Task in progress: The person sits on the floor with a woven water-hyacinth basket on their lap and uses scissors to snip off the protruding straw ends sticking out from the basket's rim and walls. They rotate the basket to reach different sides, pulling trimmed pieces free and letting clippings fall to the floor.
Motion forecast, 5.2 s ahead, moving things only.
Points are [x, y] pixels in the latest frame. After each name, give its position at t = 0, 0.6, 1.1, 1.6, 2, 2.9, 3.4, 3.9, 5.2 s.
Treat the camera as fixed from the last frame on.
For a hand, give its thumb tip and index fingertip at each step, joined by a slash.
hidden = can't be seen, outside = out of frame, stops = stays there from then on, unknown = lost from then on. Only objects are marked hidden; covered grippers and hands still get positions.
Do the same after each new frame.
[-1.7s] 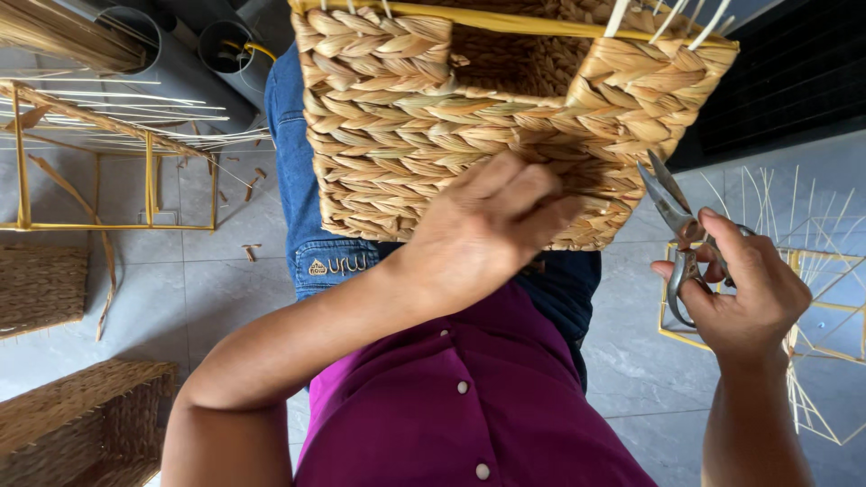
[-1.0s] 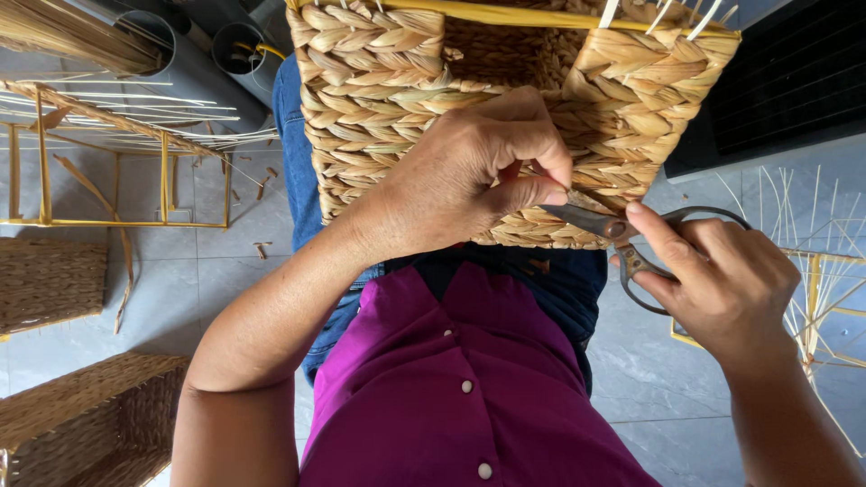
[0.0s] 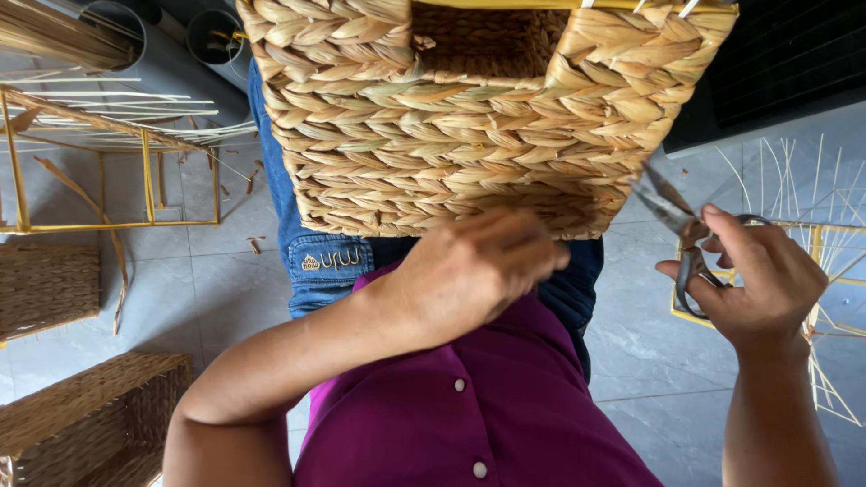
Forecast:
woven water-hyacinth basket: [474, 111] [470, 110] [473, 108] [468, 103] [467, 97] [466, 89] [469, 84] [468, 82] [444, 112]
metal scissors: [693, 235] [678, 244] [667, 250] [679, 223] [660, 181] [623, 157] [709, 178] [675, 202] [727, 229]
left hand: [542, 281]/[555, 263] [571, 211]/[581, 185] [578, 207]/[593, 181] [522, 270]/[556, 251] [467, 133]/[455, 105] [481, 121]/[496, 62] [525, 162]/[532, 135] [532, 175]/[538, 134] [328, 211]/[273, 148]
right hand: [657, 253]/[708, 208] [657, 268]/[698, 225] [664, 275]/[684, 232] [655, 251]/[702, 201] [655, 212]/[683, 154] [639, 205]/[636, 134] [677, 211]/[726, 154] [650, 230]/[694, 177] [663, 254]/[718, 197]

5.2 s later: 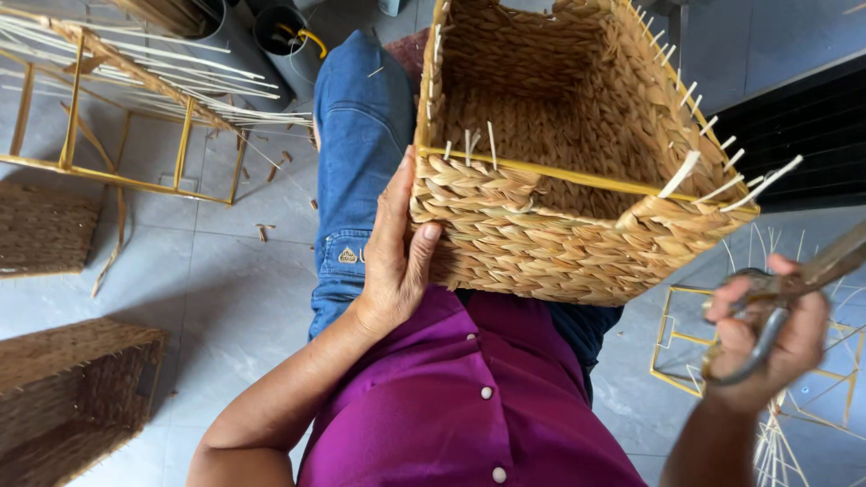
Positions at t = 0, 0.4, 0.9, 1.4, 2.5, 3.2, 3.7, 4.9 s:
woven water-hyacinth basket: [568, 156] [530, 149] [506, 146] [495, 152] [536, 141] [563, 154] [588, 149] [618, 165]
metal scissors: [774, 298] [640, 227] [575, 181] [575, 180] [463, 232] [685, 307] [777, 303] [762, 308]
left hand: [437, 218]/[408, 155] [437, 171]/[421, 116] [487, 148]/[487, 127] [434, 61]/[431, 27] [450, 175]/[443, 156] [503, 202]/[499, 162] [640, 178]/[638, 152] [637, 66]/[646, 26]
right hand: [717, 309]/[765, 270] [634, 296]/[659, 196] [586, 259]/[582, 158] [580, 244]/[589, 154] [481, 235]/[443, 202] [627, 330]/[703, 279] [726, 346]/[792, 280] [740, 352]/[776, 291]

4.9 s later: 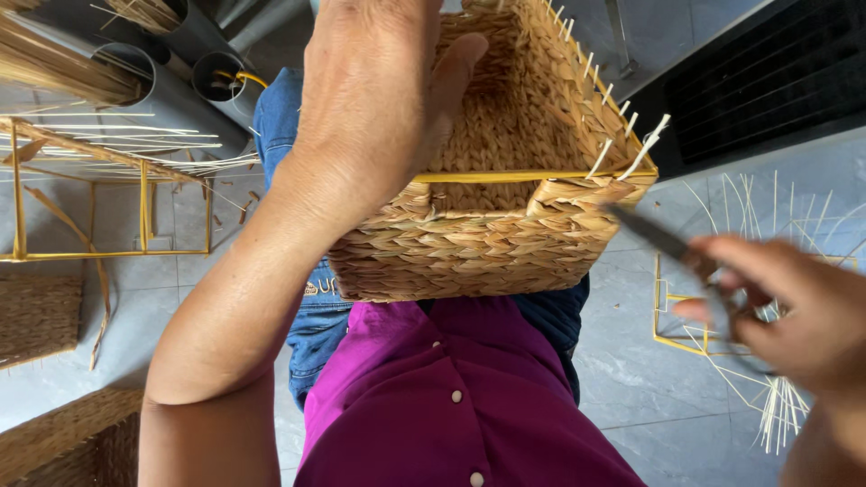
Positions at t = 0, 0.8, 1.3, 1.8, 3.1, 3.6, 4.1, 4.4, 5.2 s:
woven water-hyacinth basket: [487, 152] [479, 141] [481, 143] [477, 149] hidden hidden [481, 121] [453, 136] [493, 124]
metal scissors: [697, 260] [700, 183] [710, 243] [589, 268] hidden hidden [655, 248] [660, 261] [707, 273]
left hand: [475, 51]/[467, 11] [662, 151]/[656, 142] [579, 162]/[592, 139] [591, 177]/[570, 159] unknown
right hand: [686, 308]/[704, 240] [711, 245]/[694, 171] [656, 252]/[703, 196] [622, 260]/[601, 231] unknown

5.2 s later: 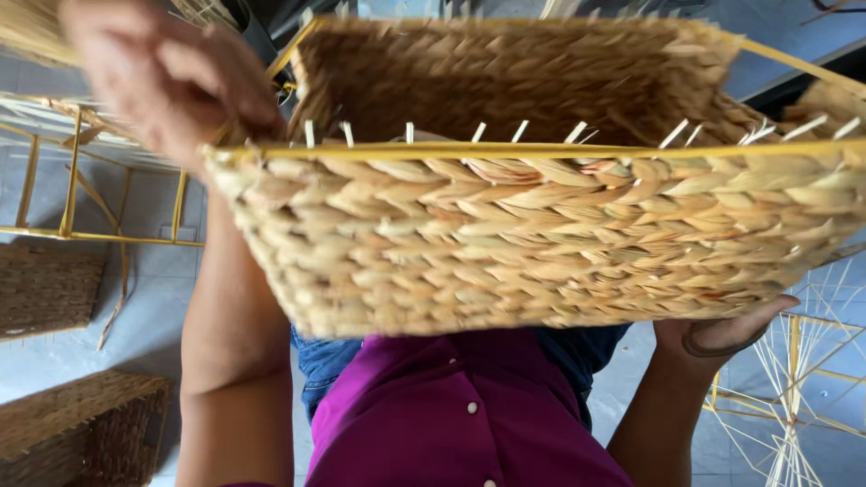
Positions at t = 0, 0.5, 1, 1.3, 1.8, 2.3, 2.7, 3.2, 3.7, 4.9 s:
woven water-hyacinth basket: [534, 183] [491, 142] [485, 136] [485, 130] [491, 83] [480, 103] [477, 119] [462, 123] [458, 126] [454, 148]
metal scissors: [724, 341] [656, 231] [690, 257] [699, 200] [684, 157] [653, 164] [648, 167] [622, 171] [609, 231] [552, 220]
left hand: [139, 45]/[182, 36] [273, 39]/[316, 43] [289, 80]/[291, 50] [299, 100]/[323, 92] [324, 155]/[334, 100] [330, 163]/[338, 115] [333, 161]/[326, 131] [318, 168]/[315, 129] [316, 173]/[286, 121] [522, 170]/[519, 165]
right hand: [754, 304]/[746, 230] [625, 239]/[636, 210] [650, 243]/[679, 235] [678, 202]/[686, 192] [668, 171]/[671, 147] [618, 171]/[637, 157] [607, 178]/[629, 163] [592, 183]/[610, 169] [584, 252]/[610, 213] [546, 250]/[557, 217]

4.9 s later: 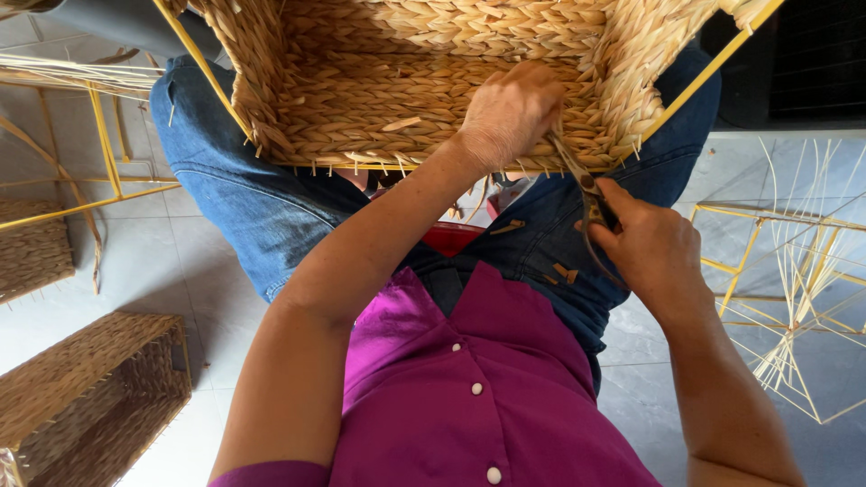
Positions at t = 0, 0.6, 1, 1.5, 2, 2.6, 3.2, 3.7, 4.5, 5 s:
metal scissors: [589, 187] [585, 166] [562, 143] [580, 163] [563, 152] [566, 136] [553, 114] [551, 108] [560, 145] [537, 140]
left hand: [550, 102]/[547, 95] [518, 87]/[515, 75] [535, 82]/[533, 73] [519, 107]/[517, 92] [535, 93]/[536, 80] [497, 44]/[505, 40] [525, 34]/[515, 30] [524, 23]/[514, 26] [492, 79]/[487, 73] [481, 77]/[482, 72]
right hand: [578, 229]/[596, 181] [565, 231]/[598, 163] [550, 197]/[575, 144] [565, 220]/[593, 160] [557, 201]/[576, 151] [547, 204]/[584, 132] [541, 155]/[571, 111] [542, 145]/[563, 120] [552, 203]/[576, 143] [544, 182]/[551, 136]

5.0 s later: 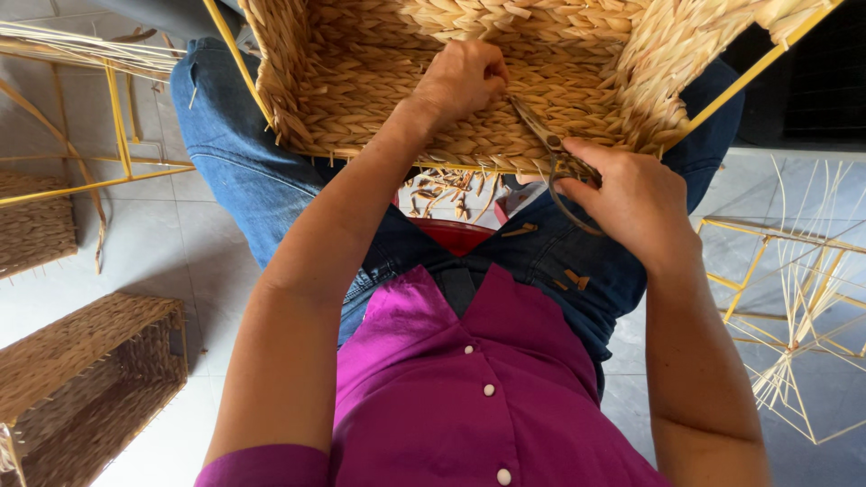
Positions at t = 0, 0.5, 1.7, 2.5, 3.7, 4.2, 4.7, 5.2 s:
woven water-hyacinth basket: [487, 74] [506, 67] hidden [504, 62] [509, 57] [509, 54] [502, 60] [491, 65]
metal scissors: [553, 143] [505, 124] [477, 84] [479, 87] [477, 99] [470, 101] [468, 107] [512, 154]
left hand: [499, 77]/[500, 73] [406, 62]/[399, 41] unknown
right hand: [558, 186]/[568, 141] [511, 174]/[520, 116] [473, 121]/[481, 75] [495, 129]/[496, 82] [499, 120]/[487, 89] [485, 122]/[480, 95] [484, 133]/[476, 101] [515, 198]/[526, 139]

